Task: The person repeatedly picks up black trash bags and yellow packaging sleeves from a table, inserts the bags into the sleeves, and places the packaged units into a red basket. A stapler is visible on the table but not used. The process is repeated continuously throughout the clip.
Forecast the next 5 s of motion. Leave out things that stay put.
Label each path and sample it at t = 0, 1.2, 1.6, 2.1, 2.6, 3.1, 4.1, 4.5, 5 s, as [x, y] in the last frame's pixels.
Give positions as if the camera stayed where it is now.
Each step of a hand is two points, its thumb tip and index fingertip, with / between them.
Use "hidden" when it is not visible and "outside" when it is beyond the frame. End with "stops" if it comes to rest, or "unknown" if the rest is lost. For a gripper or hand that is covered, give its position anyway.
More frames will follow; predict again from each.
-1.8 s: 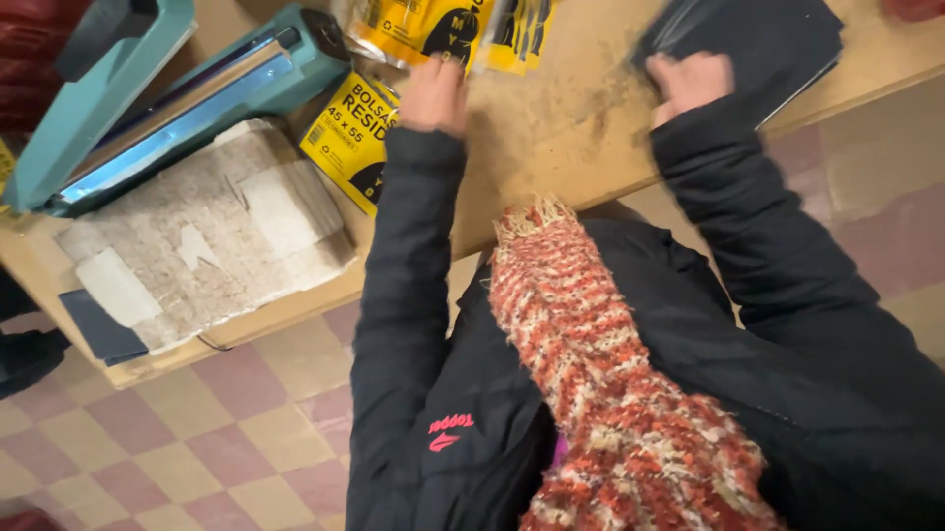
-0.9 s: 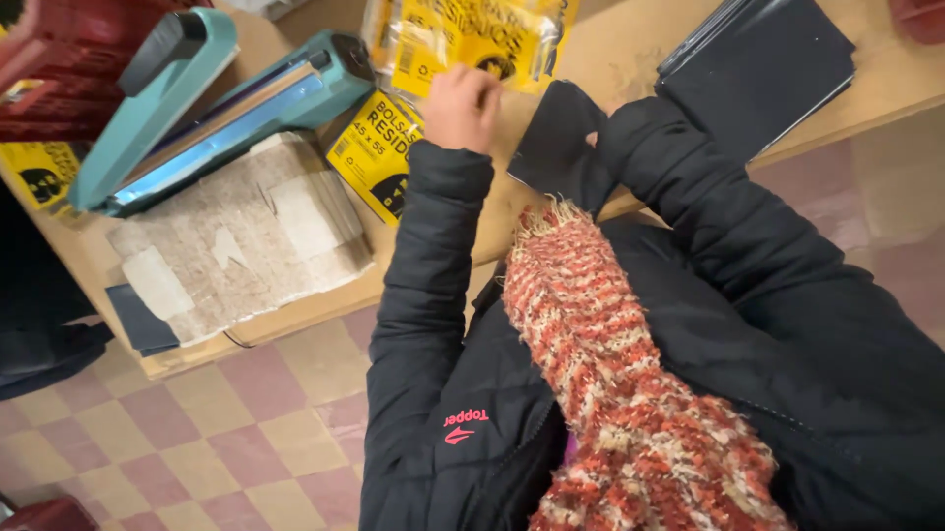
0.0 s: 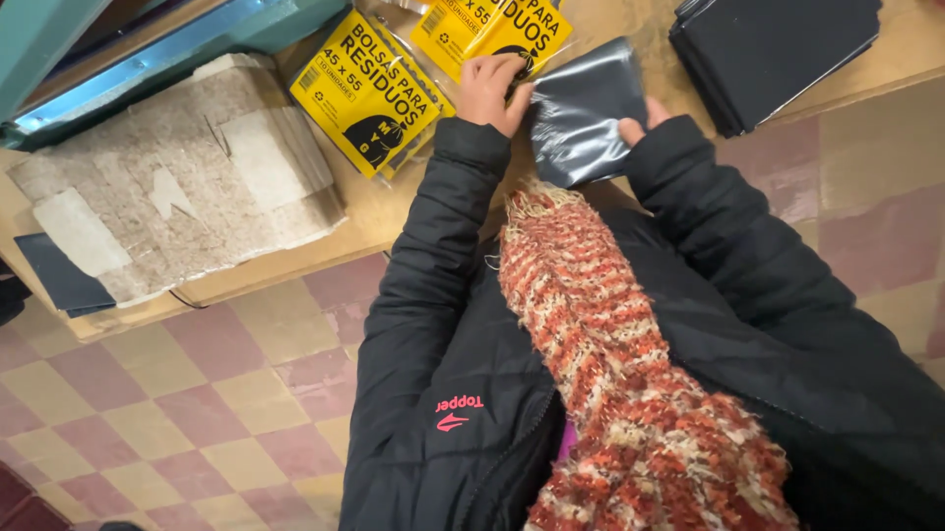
folded black trash bag: [588, 115] [541, 149] [517, 140] [530, 142] [534, 146] [541, 152] [531, 159] [548, 142] [373, 158]
yellow printed packaging sleeve: [495, 27] [480, 49] [485, 61] [501, 55] [509, 63] [505, 76] [504, 86] [520, 87] [400, 143]
left hand: [526, 89]/[520, 65] [542, 80]/[542, 70] [478, 149]/[460, 127] [457, 126]/[461, 131] [468, 138]/[469, 137] [476, 156]/[473, 157] [471, 157]/[469, 156] [476, 156]/[479, 163] [320, 204]/[315, 218]
right hand: [615, 123]/[614, 99] [531, 154]/[533, 100] [570, 126]/[568, 94] [558, 80]/[559, 81] [572, 91]/[573, 91] [575, 109]/[576, 99] [568, 122]/[575, 119] [581, 111]/[582, 106] [464, 89]/[468, 85]

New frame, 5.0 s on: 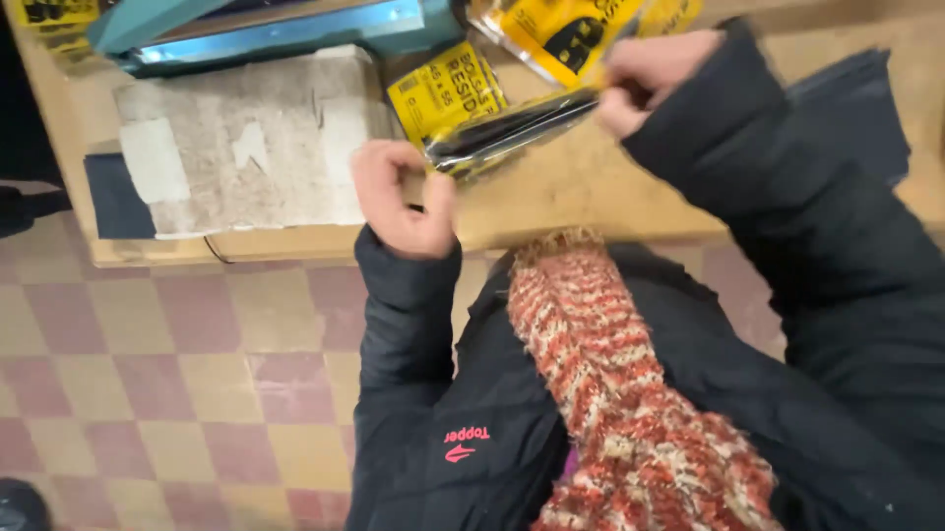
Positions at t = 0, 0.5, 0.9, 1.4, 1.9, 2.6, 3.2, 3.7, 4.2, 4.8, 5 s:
yellow printed packaging sleeve: [509, 136] [470, 79] [461, 112] [429, 119] stops
folded black trash bag: hidden hidden [832, 156] [831, 142] [829, 128] [636, 173] [633, 188] [631, 184] [656, 145] [600, 158] [602, 168]
yellow printed packaging sleeve: hidden hidden [570, 37] [570, 37] [570, 37] [570, 37] [550, 41] [554, 54] [544, 81] [555, 84] [563, 85]
left hand: [450, 155]/[442, 165] [479, 125]/[479, 117] [497, 156]/[484, 156] [620, 161]/[613, 156] [628, 180]/[617, 173] [606, 119]/[608, 110] [561, 79]/[555, 73] [541, 64]/[535, 64] [571, 116]/[568, 118] [595, 131]/[598, 121] [593, 136]/[601, 123]
right hand: [605, 93]/[608, 92] [686, 89]/[693, 82] [756, 217]/[804, 175] [774, 185]/[820, 148] [782, 178]/[803, 173] [666, 173]/[677, 163] [662, 188]/[669, 170] [671, 186]/[672, 162] [694, 153]/[695, 132] [612, 179]/[619, 152] [615, 180]/[613, 151]

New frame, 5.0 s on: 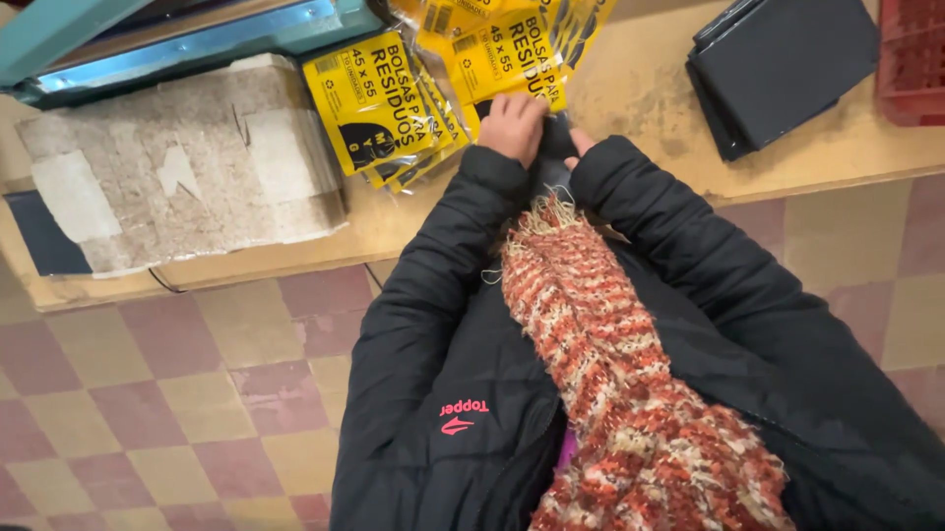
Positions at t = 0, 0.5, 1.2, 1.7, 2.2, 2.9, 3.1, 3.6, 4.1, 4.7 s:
folded black trash bag: [552, 150] [520, 169] [547, 179] [523, 107] hidden hidden hidden hidden hidden hidden
yellow printed packaging sleeve: [506, 66] [494, 83] [522, 119] [505, 51] [512, 121] [367, 76] [368, 104] stops
folded black trash bag: hidden hidden hidden [776, 36] [776, 36] [788, 57] [771, 77] [658, 115] [592, 137] [618, 144]
yellow printed packaging sleeve: hidden hidden [488, 7] [488, 7] [488, 7] [488, 7] [494, 11] [493, 8] [504, 30] [502, 61]
left hand: [541, 120]/[548, 106] [463, 165]/[452, 153] [484, 189]/[478, 190] [445, 117]/[441, 122] [479, 151]/[479, 124] [455, 96]/[443, 78] [528, 59]/[530, 54] [531, 41]/[525, 40] [525, 81]/[521, 76] [526, 99]/[523, 96]
right hand: [565, 162]/[561, 132] [562, 117]/[560, 119] [584, 161]/[586, 166] [607, 48]/[606, 55] [536, 134]/[532, 135] [728, 115]/[741, 83] [730, 108]/[735, 83] [627, 156]/[619, 137] [614, 143]/[640, 114] [651, 150]/[662, 113]

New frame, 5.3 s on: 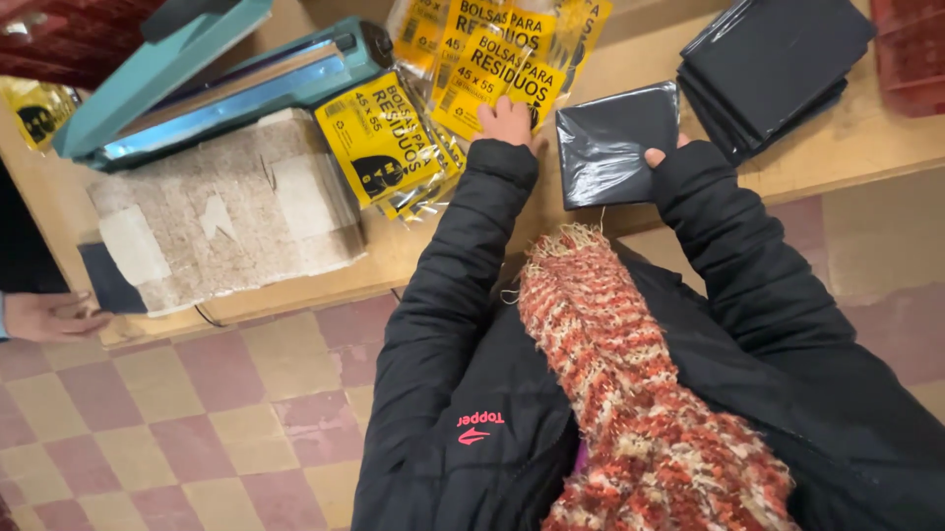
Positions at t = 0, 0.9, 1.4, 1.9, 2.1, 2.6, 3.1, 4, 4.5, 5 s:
folded black trash bag: [617, 145] [567, 166] [564, 151] [562, 179] [570, 191] [542, 214] [564, 203] [575, 130] [509, 177] hidden
yellow printed packaging sleeve: [498, 89] [523, 77] [501, 94] [514, 90] [521, 113] [525, 132] [554, 121] [553, 107] [490, 161] [445, 213]
left hand: [538, 131]/[525, 111] [551, 132]/[549, 115] [560, 116]/[559, 110] [559, 139]/[560, 127] [563, 156]/[562, 146] [495, 191]/[477, 176] [509, 189]/[505, 192] [490, 151]/[490, 174] [437, 190]/[445, 211] [445, 241]/[421, 218]
right hand: [649, 150]/[648, 123] [585, 169]/[592, 127] [563, 173]/[564, 138] [561, 156]/[564, 143] [567, 149]/[580, 147] [598, 156]/[601, 151] [608, 164]/[611, 169] [619, 130]/[613, 128] [585, 113]/[586, 124] [478, 187]/[484, 198]

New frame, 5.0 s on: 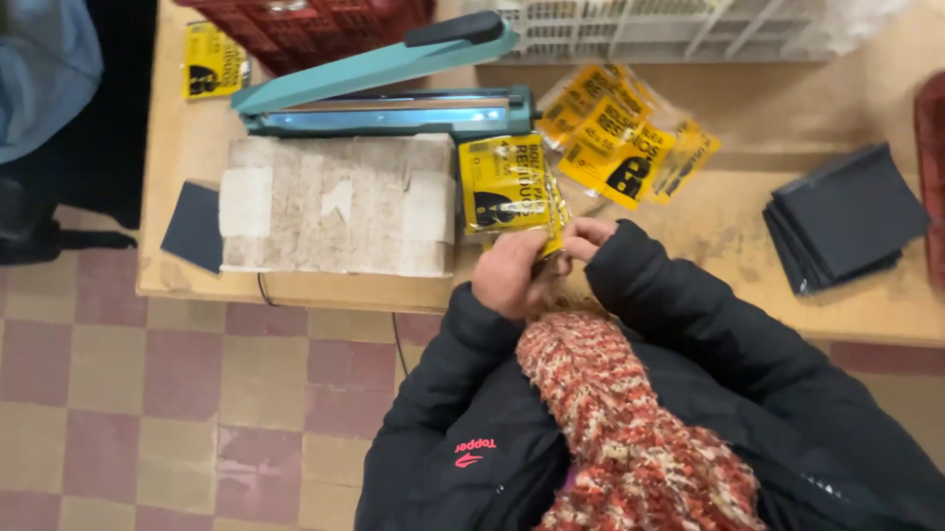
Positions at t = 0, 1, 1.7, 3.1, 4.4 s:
yellow printed packaging sleeve: [549, 243] [525, 176] [533, 221] [525, 198] [540, 228]
bunch of filled yellow trash bag packs: hidden hidden [539, 224] [571, 251] [539, 229]
left hand: [549, 262]/[540, 235] [521, 220]/[495, 194] [531, 192]/[521, 166] [538, 231]/[565, 219] [522, 201]/[530, 168]
right hand: [570, 238]/[572, 249] [542, 202]/[549, 192] [554, 233]/[577, 215] [594, 236]/[596, 247] [560, 257]/[568, 257]

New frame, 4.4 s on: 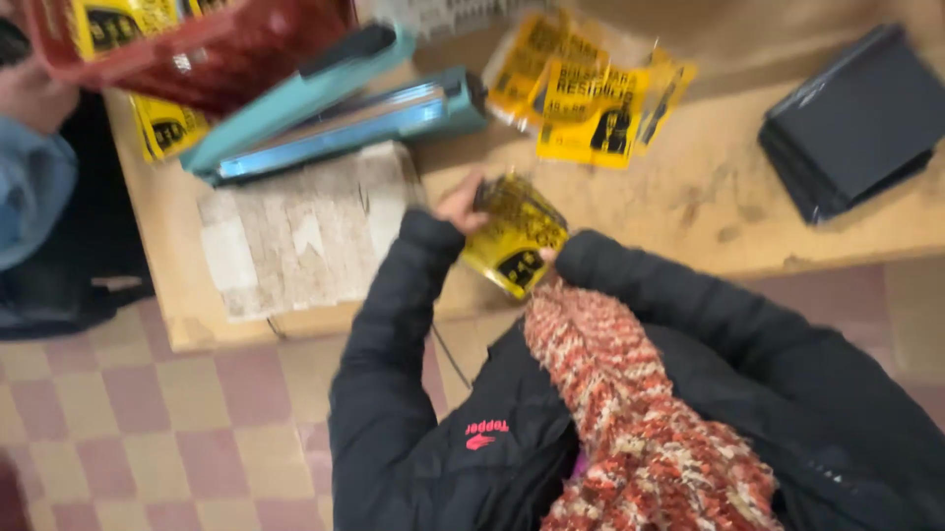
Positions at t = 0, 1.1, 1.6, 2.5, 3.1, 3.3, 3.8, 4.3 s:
left hand: [489, 214]/[487, 181] [503, 222]/[508, 201] [560, 214]/[549, 236] [703, 257]/[697, 257] [732, 264]/[729, 266] [758, 263]/[755, 262] [784, 238]/[779, 241] [770, 261]/[767, 266]
right hand: [543, 257]/[553, 253] outside [699, 137]/[699, 157] outside outside outside outside outside

